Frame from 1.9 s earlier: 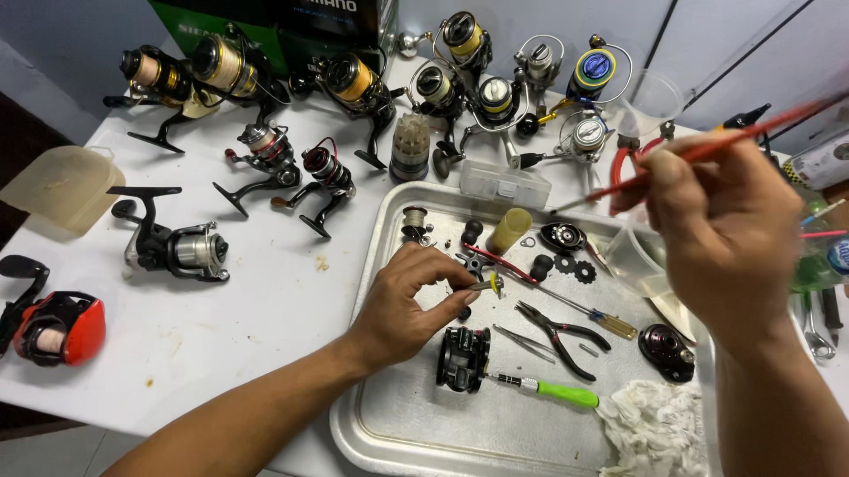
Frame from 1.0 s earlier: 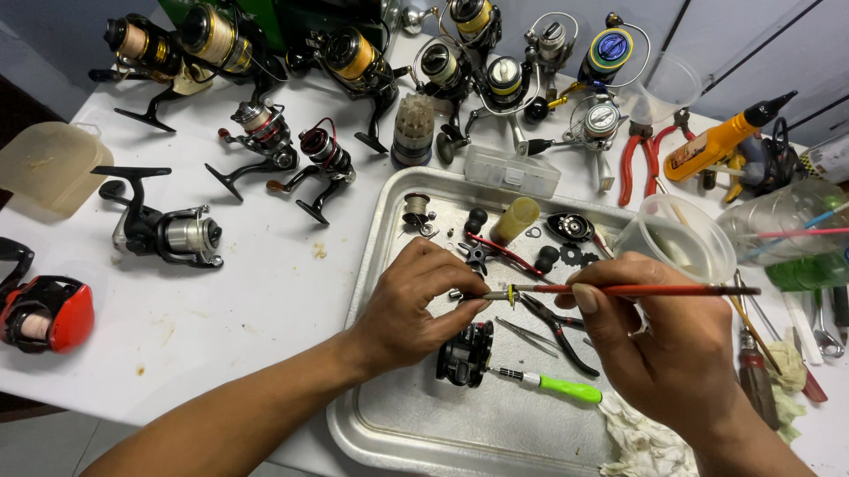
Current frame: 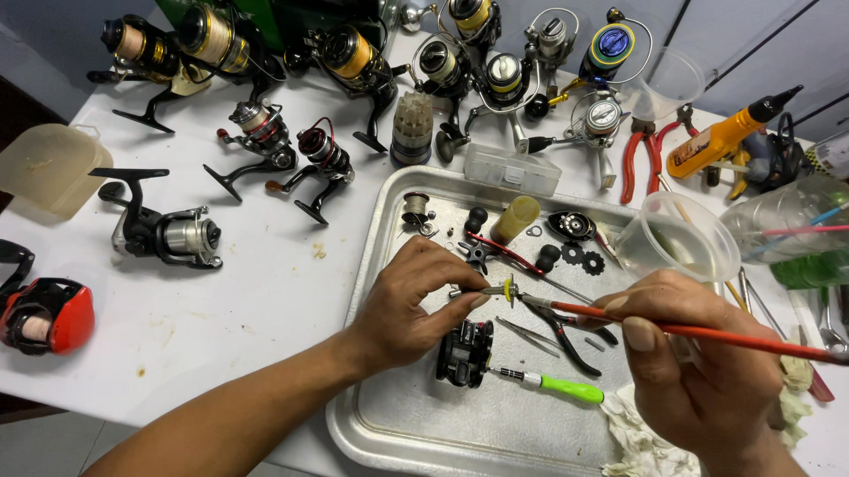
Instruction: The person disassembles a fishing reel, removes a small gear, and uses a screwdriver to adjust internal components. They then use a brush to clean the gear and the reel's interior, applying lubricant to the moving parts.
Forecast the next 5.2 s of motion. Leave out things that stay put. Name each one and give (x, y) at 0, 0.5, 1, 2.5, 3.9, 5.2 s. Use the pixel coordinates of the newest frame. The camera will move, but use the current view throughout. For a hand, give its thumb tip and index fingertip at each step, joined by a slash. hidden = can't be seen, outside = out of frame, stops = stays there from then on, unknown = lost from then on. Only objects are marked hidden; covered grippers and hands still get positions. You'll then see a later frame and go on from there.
red-handled paintbrush: (677, 329) (678, 326) (668, 283) (674, 210) (574, 193) (574, 193)
metal shaft with yellow gear: (499, 290) (491, 278) (479, 273) (482, 265) (485, 299) (574, 315)
left hand: (482, 301)/(483, 285) (477, 290)/(481, 279) (468, 287)/(476, 276) (467, 282)/(470, 260) (485, 301)/(472, 287) (477, 412)/(497, 321)
right hand: (635, 325)/(619, 301) (658, 321)/(639, 302) (646, 283)/(636, 277) (637, 205)/(632, 207) (586, 313)/(601, 282) (570, 327)/(577, 320)

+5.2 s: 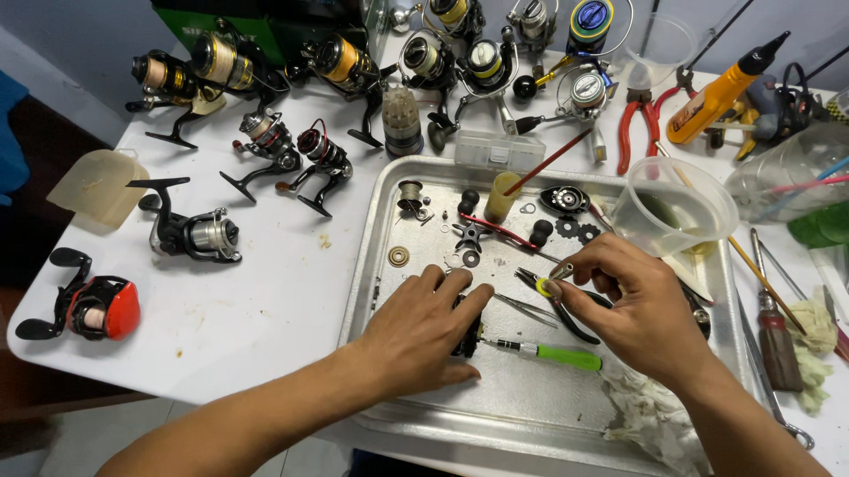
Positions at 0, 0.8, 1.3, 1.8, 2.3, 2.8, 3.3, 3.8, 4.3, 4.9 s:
metal shaft with yellow gear: (554, 278) (558, 289) (604, 254) (538, 260) (529, 260) (529, 259) (514, 267) (507, 272) (505, 276) (505, 283)
black baitcasting reel body: (463, 330) (465, 315) (518, 285) (491, 293) (476, 290) (472, 287) (473, 287) (472, 288) (473, 288) (476, 293)
left hand: (473, 378)/(486, 291) (483, 355)/(488, 281) (515, 342)/(531, 236) (508, 351)/(520, 234) (503, 346)/(510, 225) (502, 349)/(500, 211) (503, 346)/(502, 212) (503, 339)/(505, 219) (495, 331)/(515, 235) (485, 332)/(523, 235)
right hand: (550, 289)/(559, 283) (553, 299)/(555, 297) (597, 267)/(604, 247) (537, 271)/(539, 251) (533, 271)/(531, 252) (538, 257)/(525, 254) (515, 276)/(514, 257) (508, 280)/(506, 259) (505, 284)/(505, 269) (501, 293)/(506, 275)

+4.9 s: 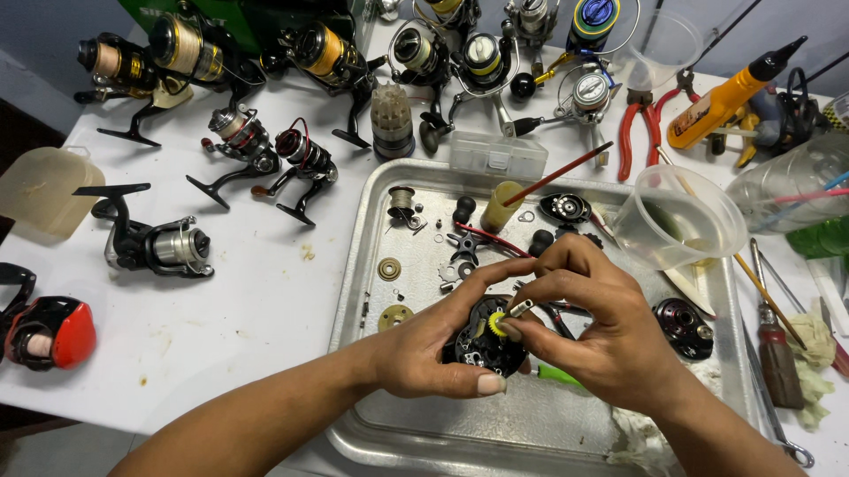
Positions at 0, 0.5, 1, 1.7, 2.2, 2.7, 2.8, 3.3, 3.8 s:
left hand: (496, 383)/(532, 262) (497, 391)/(528, 264) (496, 378)/(526, 259) (491, 356)/(534, 267) (503, 401)/(532, 265) (516, 401)/(533, 263) (513, 401)/(534, 265) stops
right hand: (509, 327)/(513, 305) (508, 333)/(506, 311) (524, 333)/(524, 289) (519, 334)/(514, 313) (530, 315)/(537, 297) (540, 320)/(543, 308) (540, 322)/(544, 308) (544, 330)/(547, 318) (535, 324)/(531, 305)

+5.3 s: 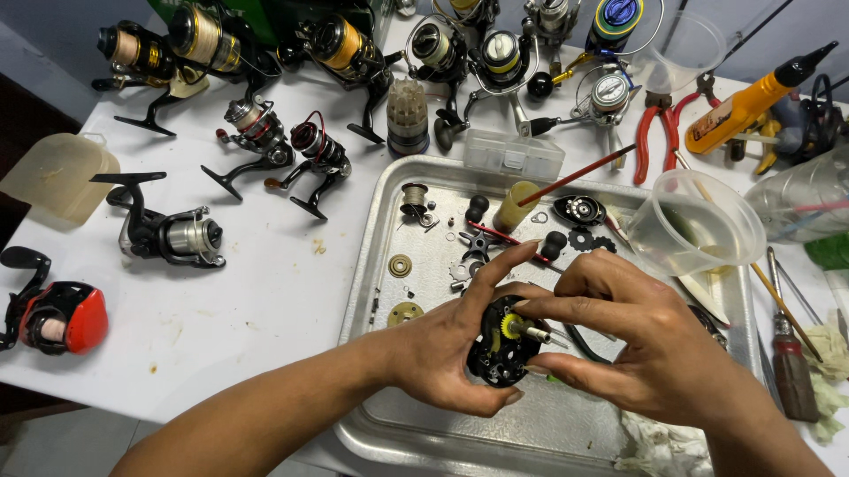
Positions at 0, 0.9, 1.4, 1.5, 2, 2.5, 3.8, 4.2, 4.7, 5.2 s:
metal shaft with yellow gear: (527, 331) (530, 340) (529, 348) (528, 348) (528, 347) (527, 345) (482, 329) (480, 329) (483, 324) (486, 323)
black baitcasting reel body: (504, 343) (503, 351) (500, 360) (499, 360) (501, 360) (502, 357) (479, 330) stops
left hand: (515, 395)/(533, 246) (509, 404)/(543, 255) (500, 416)/(548, 264) (499, 417)/(546, 264) (499, 419)/(547, 263) (506, 416)/(548, 259) (452, 320)/(508, 300) (442, 317)/(507, 301) (460, 303)/(509, 296) (459, 302)/(509, 298)
right hand: (537, 367)/(518, 304) (529, 375)/(510, 324) (536, 380)/(513, 324) (535, 382)/(513, 326) (537, 393)/(515, 326) (544, 400)/(516, 314) (504, 375)/(521, 255) stops

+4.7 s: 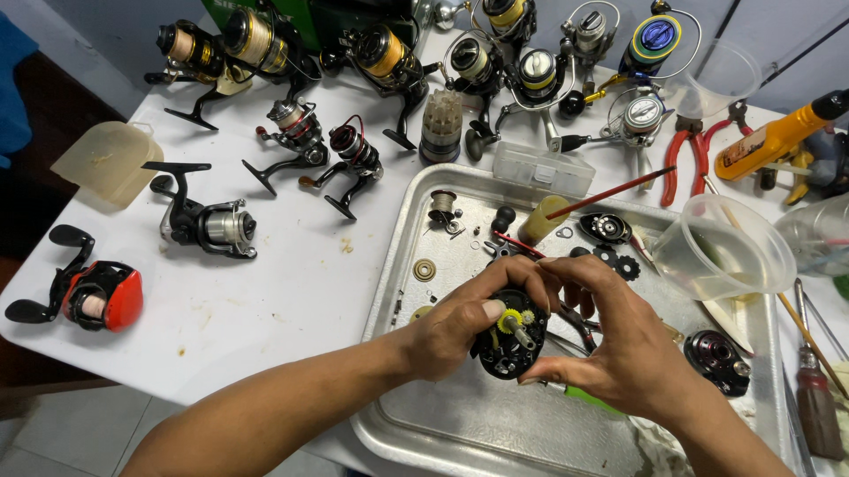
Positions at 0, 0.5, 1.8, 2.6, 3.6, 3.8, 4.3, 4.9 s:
metal shaft with yellow gear: (517, 330) (520, 330) (528, 337) (535, 343) (533, 335) (533, 338) (531, 345) (529, 345)
black baitcasting reel body: (508, 334) (509, 333) (517, 342) (518, 346) stops
left hand: (498, 307)/(542, 305) (496, 306)/(542, 307) (507, 336)/(549, 312) (511, 332)/(553, 321) (509, 325)/(552, 317) (508, 326)/(554, 321) (513, 323)/(551, 324) (512, 324)/(550, 328)
right hand: (529, 382)/(552, 264) (529, 380)/(552, 265) (555, 381)/(579, 293) (547, 355)/(542, 334) (598, 331)/(590, 290) (598, 322)/(588, 285) (585, 332)/(577, 294) (581, 335)/(576, 291)

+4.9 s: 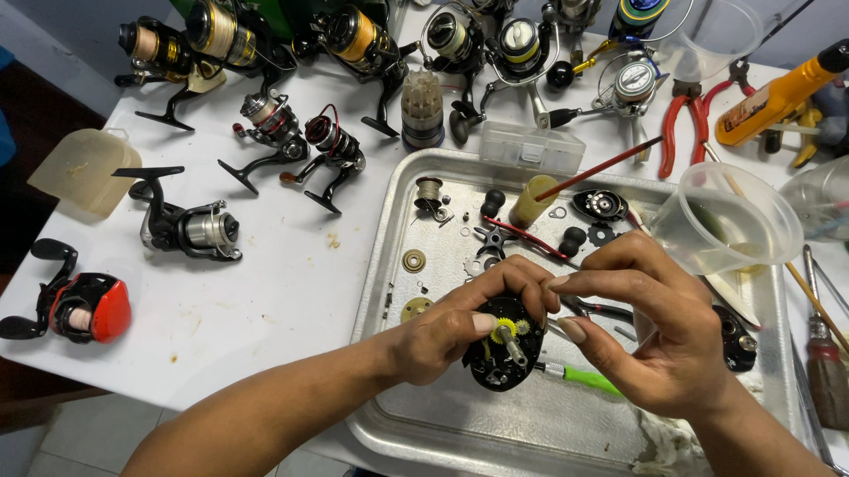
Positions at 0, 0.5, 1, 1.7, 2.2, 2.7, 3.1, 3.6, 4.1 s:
metal shaft with yellow gear: (511, 341) (518, 336) (531, 334) (542, 331) (530, 325) (530, 318) (538, 294) stops
black baitcasting reel body: (503, 343) (501, 341) (500, 335) (500, 338) (502, 340) (502, 335) (508, 325) stops
left hand: (490, 320)/(533, 320) (498, 299)/(536, 313) (498, 289)/(539, 306) (505, 294)/(540, 308) (504, 292)/(541, 305) (503, 287)/(541, 300) (511, 269)/(544, 282) (503, 259)/(555, 287) (506, 258)/(557, 289)
right hand: (568, 325)/(561, 279) (542, 352)/(520, 323) (544, 350)/(542, 327) (534, 343)/(559, 326) (521, 338)/(550, 327) (523, 328)/(553, 322) (541, 297)/(566, 300) (549, 292)/(570, 293) (540, 299)/(559, 295)

